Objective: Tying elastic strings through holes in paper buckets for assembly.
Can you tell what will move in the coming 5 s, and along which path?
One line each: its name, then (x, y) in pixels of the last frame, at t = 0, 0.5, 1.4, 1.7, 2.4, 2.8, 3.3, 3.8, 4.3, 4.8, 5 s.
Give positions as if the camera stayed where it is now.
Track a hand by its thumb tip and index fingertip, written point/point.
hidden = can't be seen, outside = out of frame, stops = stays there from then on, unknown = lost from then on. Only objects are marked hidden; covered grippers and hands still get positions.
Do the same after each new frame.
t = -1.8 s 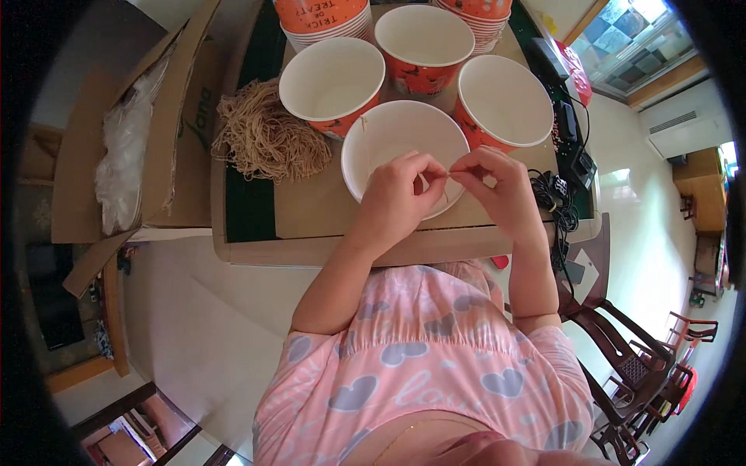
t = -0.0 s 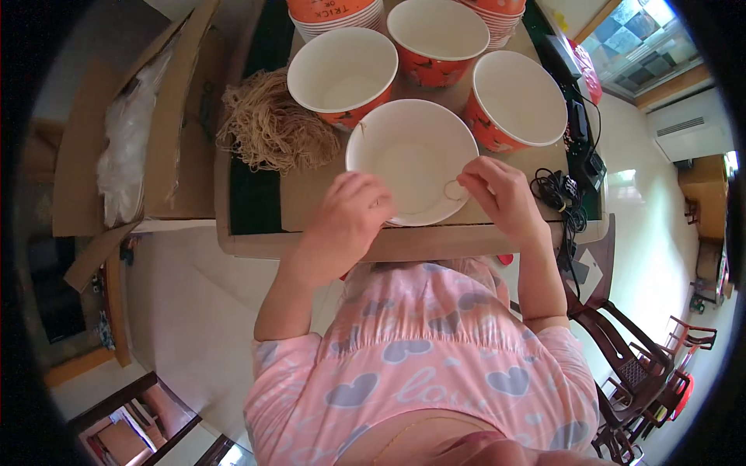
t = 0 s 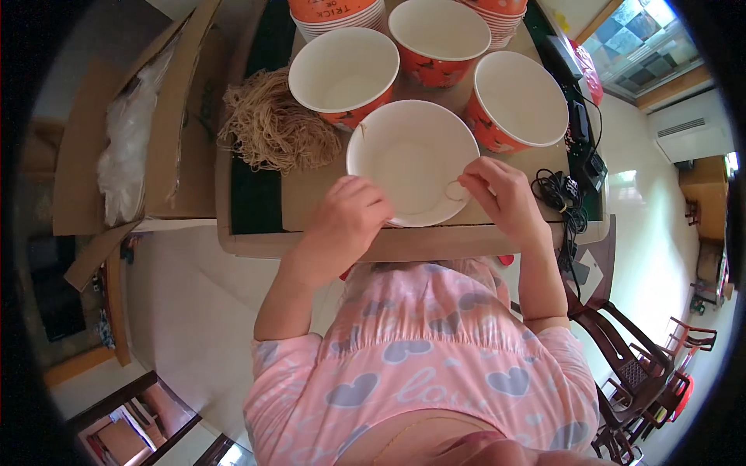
orange paper bucket with white interior: (413, 162) (408, 169) (403, 164) (403, 164) (398, 159) (404, 152) (400, 160) (399, 167) (388, 163) stops
tan elastic string: (451, 189) (455, 200) (455, 189) (451, 190) (449, 186) (443, 179) (448, 179) (445, 184) (440, 174) (438, 178) (436, 179)
left hand: (385, 220)/(386, 212) (405, 198)/(411, 171) (456, 197)/(447, 194) (456, 196)/(447, 194) (433, 208)/(441, 195) (438, 193)/(445, 185) (442, 197)/(440, 194) (444, 182)/(443, 198) (433, 173)/(438, 181) (433, 184)/(435, 179) (433, 186)/(434, 179)
right hand: (466, 180)/(471, 177) (461, 188)/(467, 184) (472, 180)/(474, 174) (467, 194)/(464, 179) (459, 172)/(460, 170) (455, 177)/(457, 174) (456, 180)/(458, 177) (450, 187)/(453, 182) (449, 192)/(444, 174) stops

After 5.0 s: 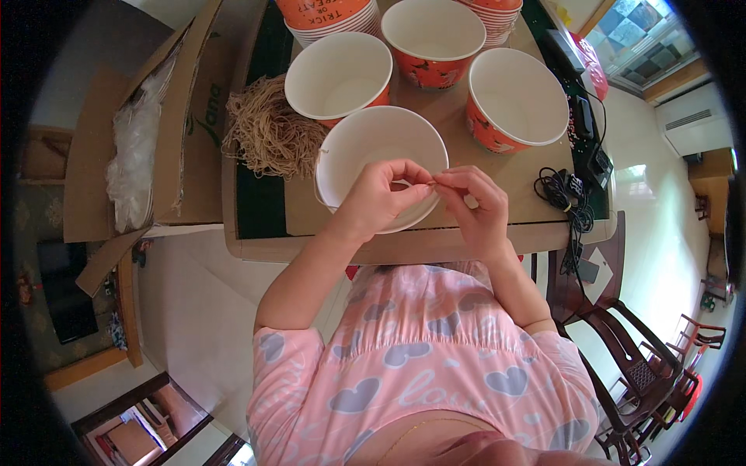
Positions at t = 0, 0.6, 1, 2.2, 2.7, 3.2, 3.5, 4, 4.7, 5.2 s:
orange paper bucket with white interior: (382, 168) (383, 168) (383, 169) (385, 173) (387, 174) (385, 174) (387, 173) (381, 178) (373, 178) (389, 208)
tan elastic string: (432, 182) (434, 179) (434, 180) (420, 181) (418, 174) (417, 177) (417, 177) (429, 183) (437, 183) (392, 151)
left hand: (430, 189)/(431, 182) (426, 183)/(430, 184) (426, 182)/(429, 180) (409, 180)/(409, 176) (411, 179)/(409, 174) (406, 171)/(403, 171) (406, 170)/(403, 170) (421, 180)/(418, 178) (402, 161)/(413, 174) (345, 160)/(344, 156)
right hand: (442, 190)/(440, 180) (441, 191)/(440, 179) (440, 186)/(443, 181) (434, 187)/(436, 179) (428, 186)/(427, 178) (428, 189)/(430, 185) (427, 189)/(430, 183) (432, 191)/(436, 181) (450, 195)/(453, 183) (446, 157)/(442, 152)

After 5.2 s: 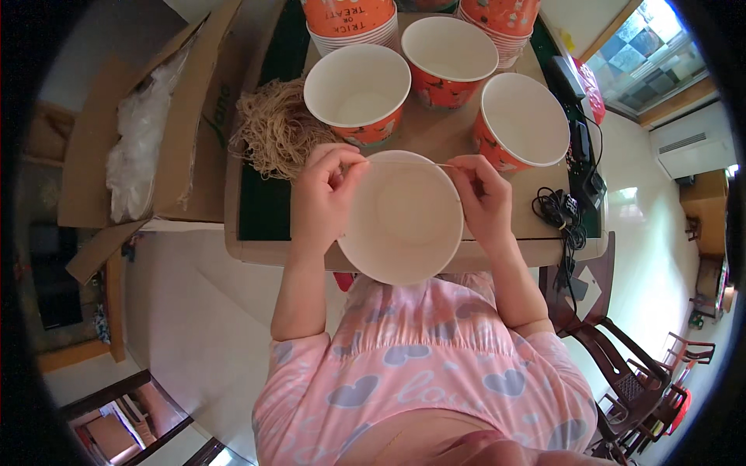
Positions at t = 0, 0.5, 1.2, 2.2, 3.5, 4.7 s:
orange paper bucket with white interior: (401, 217) (402, 221) (387, 257) outside (490, 3) hidden
tan elastic string: (406, 163) (391, 176) (372, 195) hidden hidden hidden
tan elastic string: hidden hidden hidden hidden (307, 143) (390, 237)
left hand: (361, 168)/(359, 164) (357, 195)/(365, 197) (356, 194)/(357, 194) (347, 160)/(346, 152) (307, 148)/(303, 143) (377, 233)/(373, 228)
right hand: (455, 172)/(451, 167) (437, 193)/(431, 183) (415, 217)/(399, 207) (537, 16)/outside (462, 213)/(456, 202) (416, 247)/(418, 243)

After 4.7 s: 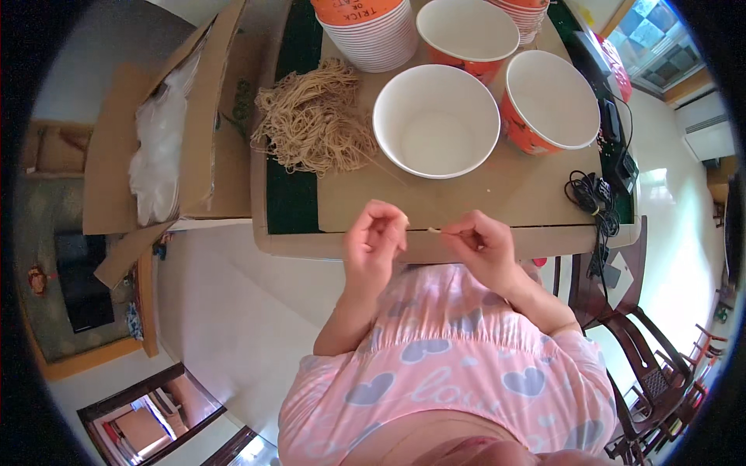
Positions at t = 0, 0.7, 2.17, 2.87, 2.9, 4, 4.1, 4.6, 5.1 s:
tan elastic string: (420, 228) (451, 224) (477, 223) (465, 195) stops
left hand: (405, 224)/(402, 219) (445, 219)/(435, 228) (473, 225)/(470, 224) (423, 162)/(428, 147) (422, 161)/(425, 147) (464, 162)/(475, 141) (466, 161)/(475, 140) (466, 149)/(469, 139) (464, 152)/(469, 147)
right hand: (447, 237)/(449, 234) (457, 228)/(459, 226) (484, 229)/(485, 223) (500, 193)/(501, 191) (500, 192)/(501, 190) (478, 185)/(486, 180) (478, 189)/(487, 184) (485, 173)/(495, 169) (483, 167)/(493, 165)

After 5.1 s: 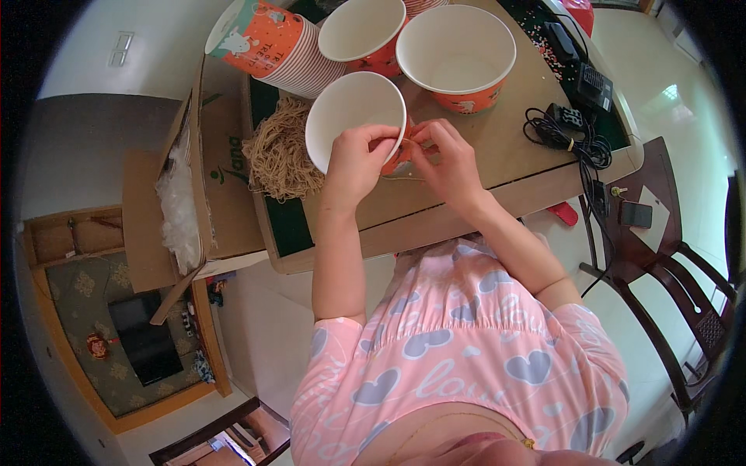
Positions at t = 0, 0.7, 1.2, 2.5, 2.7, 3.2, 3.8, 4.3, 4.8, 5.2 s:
tan elastic string: (403, 176) (405, 177) (407, 176) (417, 166) (417, 164) (422, 175) (410, 167) (411, 154) (411, 166) (425, 166)
left hand: (391, 139)/(398, 132) (391, 141)/(398, 133) (394, 140)/(400, 132) (412, 170)/(405, 164) (413, 172)/(407, 162) (417, 181)/(425, 170) (404, 164)/(401, 167) (396, 150)/(398, 141) (387, 146)/(385, 139) (410, 166)/(412, 144)
right hand: (413, 145)/(422, 140) (414, 142)/(418, 139) (410, 143)/(415, 138) (426, 173)/(426, 165) (429, 170)/(428, 164) (426, 176)/(426, 174) (419, 177)/(419, 166) (419, 156)/(420, 148) (421, 157)/(423, 141) (423, 174)/(424, 153)

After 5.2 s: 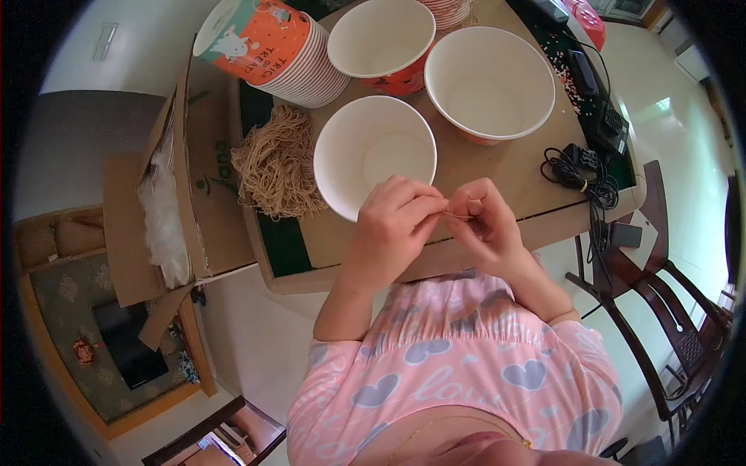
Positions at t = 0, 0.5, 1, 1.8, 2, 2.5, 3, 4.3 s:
tan elastic string: (451, 213) (429, 203) (429, 201) (435, 210) (446, 218) (447, 213) (439, 215) (436, 215)
left hand: (435, 210)/(441, 191) (405, 181)/(406, 171) (417, 184)/(420, 173) (425, 209)/(426, 186) (436, 224)/(437, 211) (435, 221)/(435, 213) (425, 225)/(424, 222) (425, 222)/(421, 217)
right hand: (447, 220)/(451, 199) (440, 188)/(443, 185) (434, 189)/(439, 181) (452, 205)/(453, 200) (452, 216)/(452, 211) (448, 215)/(448, 212) (457, 205)/(455, 204) (429, 223)/(430, 204)

